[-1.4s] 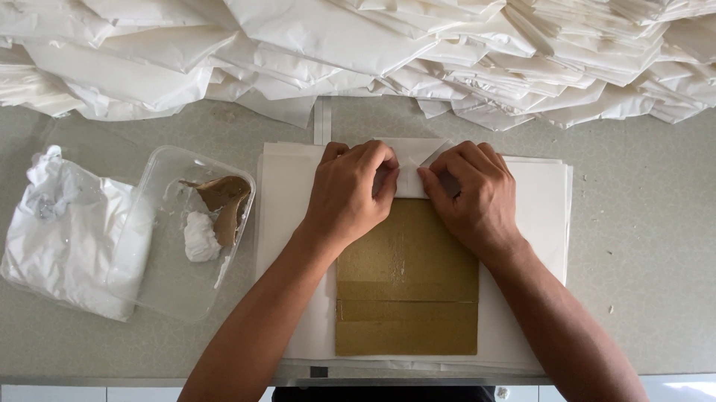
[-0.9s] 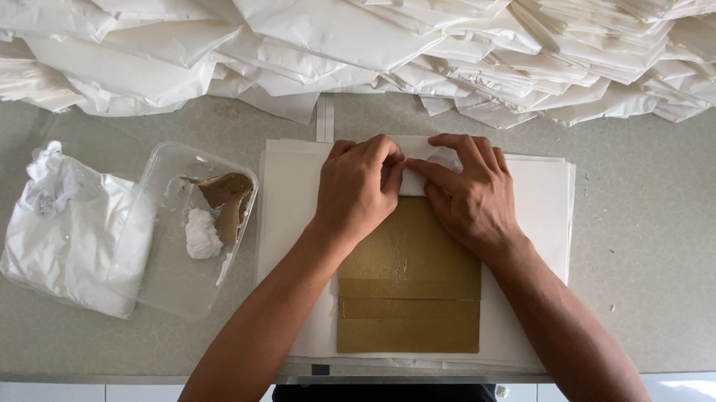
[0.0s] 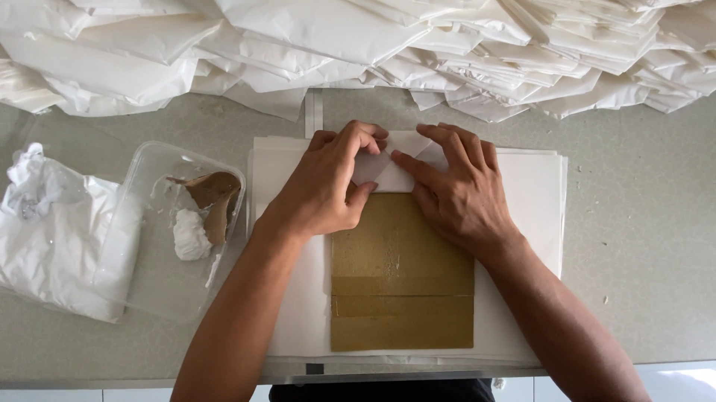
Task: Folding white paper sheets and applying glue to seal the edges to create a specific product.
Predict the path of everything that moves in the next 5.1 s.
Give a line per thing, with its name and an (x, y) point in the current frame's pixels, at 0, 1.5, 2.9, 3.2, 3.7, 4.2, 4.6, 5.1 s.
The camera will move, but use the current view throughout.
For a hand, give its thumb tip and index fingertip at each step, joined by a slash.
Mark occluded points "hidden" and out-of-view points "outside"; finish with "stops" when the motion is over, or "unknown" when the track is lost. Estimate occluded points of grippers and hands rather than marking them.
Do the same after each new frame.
white folded paper bag: (397, 173) (403, 172) (396, 175) (402, 171) (393, 176) (398, 148) stops
left hand: (367, 186)/(376, 155) (367, 183)/(398, 160) (363, 188)/(398, 162) (363, 186)/(394, 158) (393, 189)/(389, 170) (361, 160)/(387, 127) (380, 167)/(391, 137) (376, 164)/(390, 125)
right hand: (423, 173)/(398, 160) (428, 177)/(422, 146) (403, 179)/(412, 160) (423, 177)/(436, 154) (396, 169)/(405, 164) (423, 150)/(427, 140) (411, 146)/(420, 139) (408, 149)/(428, 134)

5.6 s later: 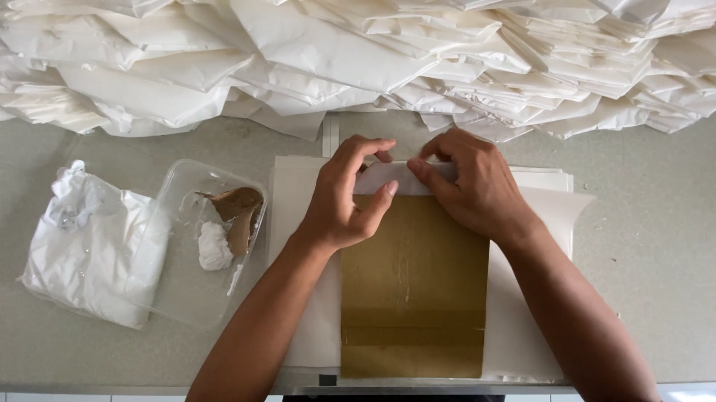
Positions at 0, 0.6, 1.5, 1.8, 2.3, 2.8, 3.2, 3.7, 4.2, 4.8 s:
brown cardboard template: (413, 284) (416, 287) (421, 292) (422, 291) (422, 290) (421, 294) (421, 295) (416, 288) (430, 288) (428, 286)
left hand: (392, 185)/(394, 145) (395, 192)/(399, 149) (384, 190)/(396, 156) (383, 186)/(395, 152) (382, 183)/(393, 148) (395, 197)/(406, 163) (388, 187)/(399, 157) (383, 173)/(392, 146) (366, 199)/(399, 177) (381, 183)/(352, 174)
right hand: (414, 160)/(427, 161) (421, 161)/(428, 181) (417, 170)/(431, 184) (423, 175)/(429, 174) (432, 160)/(435, 176) (422, 180)/(418, 166) (422, 177)/(415, 163) (444, 177)/(436, 152) (427, 171)/(433, 137) (406, 193)/(433, 186)

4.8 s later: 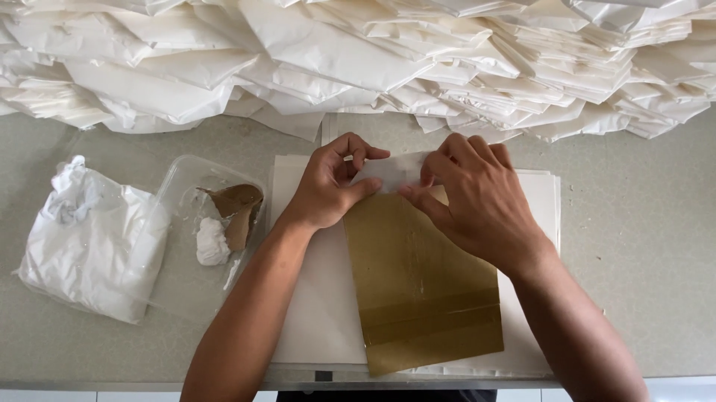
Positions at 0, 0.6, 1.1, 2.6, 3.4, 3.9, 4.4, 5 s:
white folded paper bag: (401, 174) (397, 196) (391, 197) (407, 230) (410, 236) (421, 227) stops
brown cardboard template: (425, 281) (410, 299) (435, 345) (471, 343) (471, 343) (468, 328) stops
left hand: (380, 182)/(353, 172) (348, 155)/(325, 151) (324, 138)/(310, 139) (363, 160)/(366, 166) (372, 174)/(368, 164) (405, 202)/(396, 191) (387, 187)/(390, 183) (383, 188)/(378, 177)
right hand: (405, 191)/(430, 185) (516, 227)/(465, 222) (462, 292)/(447, 234) (420, 155)/(420, 167) (411, 164)/(410, 157) (444, 162)/(438, 165) (406, 177)/(408, 168) (398, 177)/(398, 173)

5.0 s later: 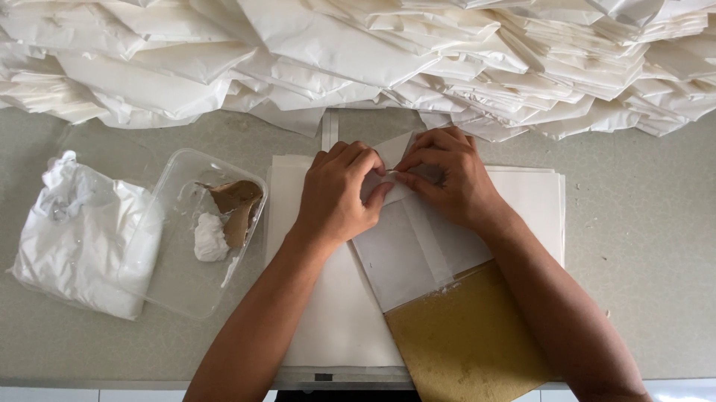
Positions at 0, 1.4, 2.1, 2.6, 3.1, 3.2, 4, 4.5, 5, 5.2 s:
left hand: (384, 186)/(380, 175) (388, 184)/(391, 168) (390, 187)/(385, 154) (390, 186)/(385, 157) (387, 184)/(391, 171) (388, 186)/(391, 168) (396, 186)/(400, 155) (363, 179)/(383, 158) (367, 182)/(385, 146) (369, 182)/(385, 143)
right hand: (400, 175)/(400, 171) (405, 175)/(399, 169) (405, 176)/(397, 165) (400, 178)/(396, 167) (467, 133)/(443, 130) (461, 133)/(436, 135) (484, 124)/(447, 129) (417, 159)/(414, 145) (413, 170)/(400, 144) (408, 171)/(394, 143)

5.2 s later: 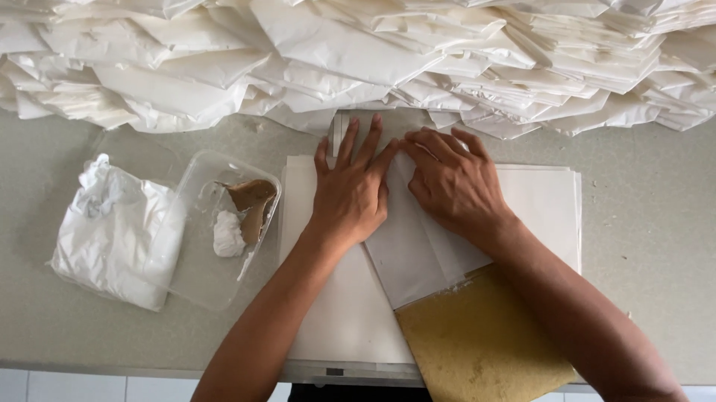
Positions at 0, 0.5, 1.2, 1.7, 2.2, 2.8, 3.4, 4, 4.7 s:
white folded paper bag: (418, 229) (421, 222) (427, 215) (430, 217) (405, 218) (401, 208) (392, 210) (394, 205) (392, 202)
brown cardboard template: (478, 333) (476, 341) (473, 351) (474, 359) (532, 296) (546, 250) (545, 250) (540, 252) (532, 253)
left hand: (379, 181)/(396, 143) (384, 175)/(375, 130) (386, 174)/(383, 151) (381, 156)/(370, 155) (337, 205)/(336, 165) (333, 216)/(328, 214) (329, 222)/(311, 230) (330, 213)/(319, 211) (332, 207)/(326, 203)
right hand: (418, 169)/(404, 143) (429, 194)/(450, 160) (439, 290)/(458, 285) (451, 282)/(471, 258) (501, 237)/(523, 190) (520, 187)/(559, 143) (506, 204)/(529, 158) (494, 198)/(521, 151) (484, 200)/(518, 150)

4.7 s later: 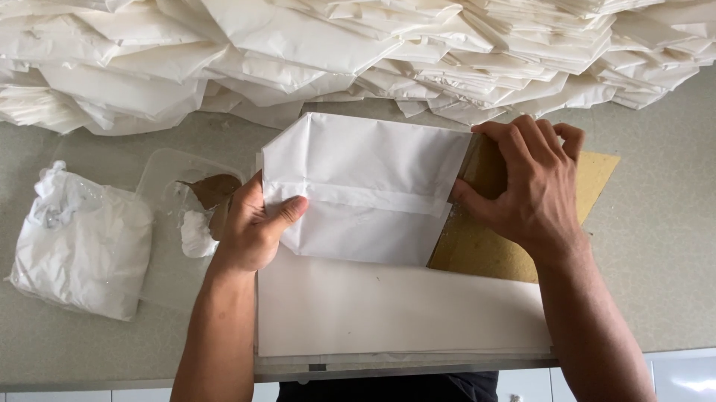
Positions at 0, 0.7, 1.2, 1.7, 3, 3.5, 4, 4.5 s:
brown cardboard template: (500, 232) (495, 233) (496, 236) (493, 233) (489, 233) (515, 173) (514, 195) (502, 223)
left hand: (303, 201)/(297, 197) (303, 191)/(304, 162) (282, 174)/(286, 197) (291, 174)/(285, 186) (292, 173)/(282, 183) (281, 185)/(273, 183) (271, 200)/(271, 189) (265, 192)/(239, 217)
right hand: (452, 184)/(481, 132) (457, 173)/(478, 132) (450, 185)/(484, 135) (441, 192)/(464, 134) (442, 195)/(464, 125) (446, 196)/(459, 188) (468, 175)/(482, 168) (507, 147)/(521, 154)

